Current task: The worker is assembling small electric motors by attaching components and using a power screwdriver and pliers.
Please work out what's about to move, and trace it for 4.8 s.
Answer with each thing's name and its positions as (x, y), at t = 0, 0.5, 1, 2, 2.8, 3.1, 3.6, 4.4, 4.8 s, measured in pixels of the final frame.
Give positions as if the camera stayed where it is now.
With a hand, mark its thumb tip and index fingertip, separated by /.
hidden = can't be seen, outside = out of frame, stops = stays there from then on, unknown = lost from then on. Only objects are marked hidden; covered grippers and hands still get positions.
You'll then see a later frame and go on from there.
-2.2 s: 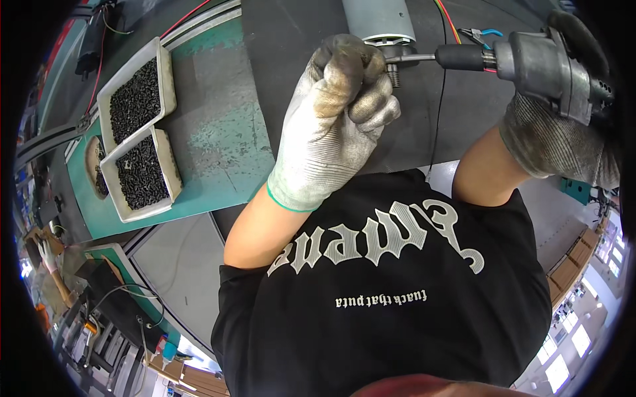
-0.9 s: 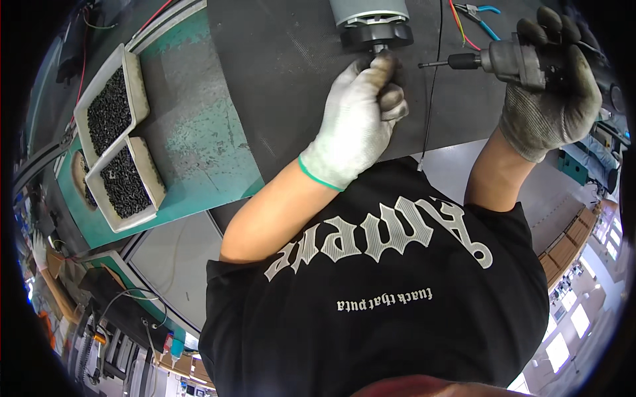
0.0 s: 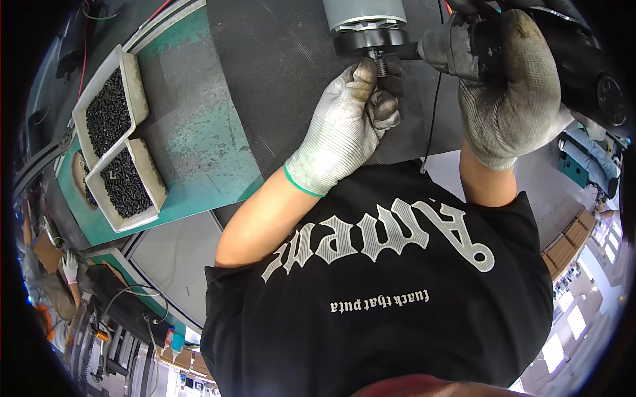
power screwdriver: (497, 52) (541, 66) (539, 66) (537, 66) (525, 58) (519, 52) (518, 54) (537, 54) (527, 56)
grey electric motor with fan: (366, 14) outside stops
left hand: (364, 59)/(386, 70) (393, 70)/(379, 69) (124, 179)/(113, 173) (122, 181)/(110, 174) (103, 186)/(99, 183) (104, 178)/(99, 175) (123, 162)/(116, 156) (117, 171)/(108, 168) (117, 169)/(106, 162)

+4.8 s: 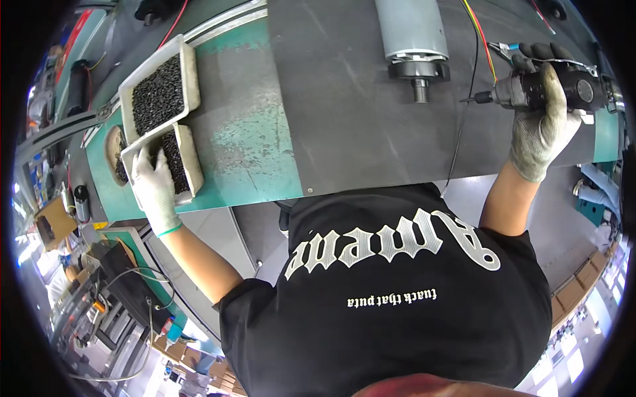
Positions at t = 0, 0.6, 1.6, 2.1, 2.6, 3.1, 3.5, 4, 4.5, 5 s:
power screwdriver: (542, 91) (549, 118) (526, 99) (513, 83) (542, 56) (557, 40) (565, 32) stops
blue-handled pliers: (505, 50) (505, 50) (505, 50) (505, 50) (505, 50) (514, 60) (522, 58) (531, 56) (536, 37) (489, 19)
grey electric motor with fan: (411, 28) (411, 28) (417, 50) (424, 51) (408, 25) stops
left hand: (158, 150)/(147, 141) (208, 149)/(201, 126) (419, 97)/(426, 101) (430, 95)/(438, 101) (407, 93)/(428, 107) (205, 144)/(208, 139) (117, 144)/(114, 142) (117, 141)/(114, 135) outside outside
right hand: (548, 72)/(553, 54) (580, 112)/(578, 77) (552, 89)/(535, 56) (544, 86)/(504, 39) unknown

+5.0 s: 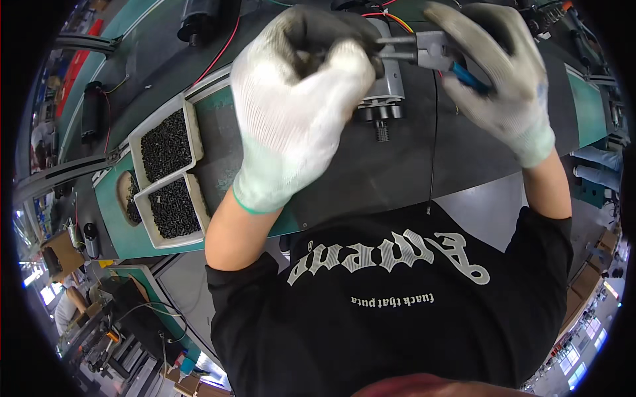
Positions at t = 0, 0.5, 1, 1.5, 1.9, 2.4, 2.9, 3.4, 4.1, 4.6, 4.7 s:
power screwdriver: (542, 20) (542, 20) (542, 20) (542, 20) (542, 20) (542, 20) (542, 20) (542, 20) (552, 105) (505, 145) (493, 160)
blue-handled pliers: (442, 53) (461, 36) (525, 120) (487, 64) (480, 77) stops
grey electric motor with fan: (380, 73) (381, 75) (432, 116) (415, 127) (430, 43) outside outside outside hidden hidden hidden
grey electric motor with fan: outside outside outside outside outside outside outside (380, 81) stops
small retaining ring: (376, 48) (411, 76) (444, 108) (432, 119) hidden hidden hidden hidden hidden hidden hidden
left hand: (360, 38)/(363, 42) (405, 5)/outside (453, 208)/(459, 61) (440, 207)/(439, 87) (412, 171)/(410, 79) (251, 241)/(244, 213) (163, 130)/(156, 126) (153, 135)/(147, 132) (354, 122)/(361, 103) (389, 154)/(400, 165) (397, 163)/(406, 178)
right hand: (451, 68)/(428, 7) (467, 53)/(443, 36) (558, 144)/(527, 71) (482, 85)/(492, 56) (429, 44)/(435, 26) outside (379, 6)/outside (520, 75)/(535, 63) (580, 96)/(572, 56) (564, 146)/(559, 105) (552, 172)/(546, 123)

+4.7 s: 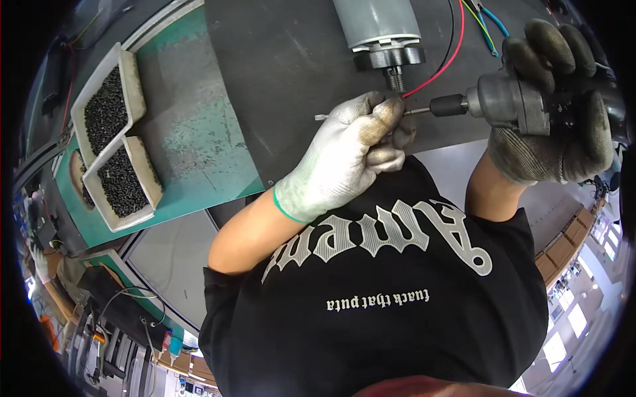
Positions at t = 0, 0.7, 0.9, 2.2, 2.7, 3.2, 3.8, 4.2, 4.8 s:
power screwdriver: (537, 105) (556, 96) (542, 96) (489, 73) (521, 57) (524, 72) (561, 112) (566, 132) (559, 118)
grey electric motor with fan: (378, 22) (376, 25) (355, 21) (338, 27) (368, 1) (393, 12) stops
left hand: (392, 96)/(401, 118) (392, 73)/(400, 77) (369, 79)/(384, 81) (336, 75)/(358, 90) (385, 76)/(386, 75) (105, 177)/(96, 175) (153, 182)/(143, 148) (400, 93)/(440, 88) (402, 79)/(417, 82)

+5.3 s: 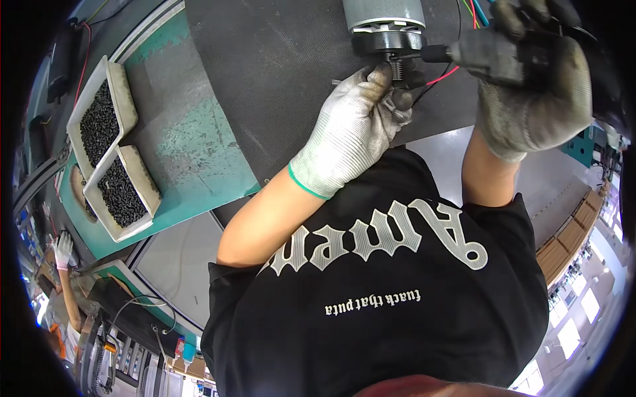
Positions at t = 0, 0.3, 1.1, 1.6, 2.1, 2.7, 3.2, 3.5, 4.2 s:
power screwdriver: (527, 60) (515, 70) (574, 58) hidden hidden hidden hidden hidden hidden
blue-handled pliers: (479, 12) (479, 12) (479, 12) outside outside outside outside outside hidden
grey electric motor with fan: (384, 14) (393, 15) outside outside stops
left hand: (381, 74)/(392, 78) (396, 68)/(408, 73) (380, 61)/(397, 66) (320, 78)/(368, 94) (81, 212)/(78, 212) (78, 190)/(74, 183) (67, 201)/(68, 200) (77, 204)/(75, 197) outside

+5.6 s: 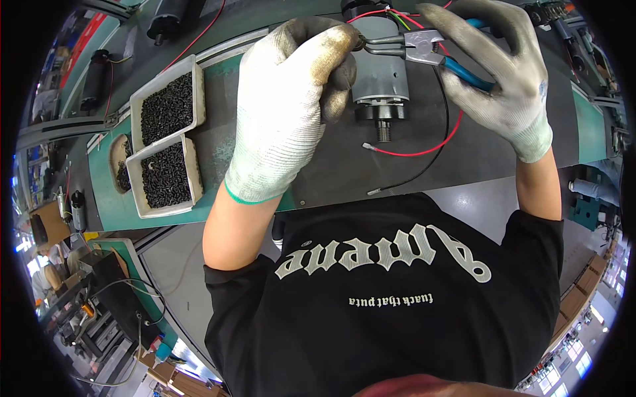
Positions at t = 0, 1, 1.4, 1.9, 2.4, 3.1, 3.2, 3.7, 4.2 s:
blue-handled pliers: (437, 52) (497, 65) (520, 106) (527, 93) (508, 45) (472, 61) stops
grey electric motor with fan: (379, 67) (399, 70) (427, 95) (432, 94) (414, 117) (414, 134) (481, 138) (550, 31) outside
small retaining ring: (360, 42) (411, 76) (428, 90) (424, 101) (420, 114) (443, 133) hidden hidden hidden
left hand: (348, 38)/(354, 41) (437, 48)/outside (446, 172)/(445, 36) (454, 166)/(448, 66) (447, 178)/(428, 99) (457, 195)/(473, 124) (486, 190)/(519, 115) (292, 173)/(293, 155) (385, 4)/outside
right hand: (462, 71)/(435, 9) (503, 87)/(478, 54) (573, 153)/(561, 101) (536, 84)/(485, 23) (505, 40)/(504, 18) (378, 173)/(407, 100) (401, 174)/(419, 103) (546, 41)/(541, 32) outside

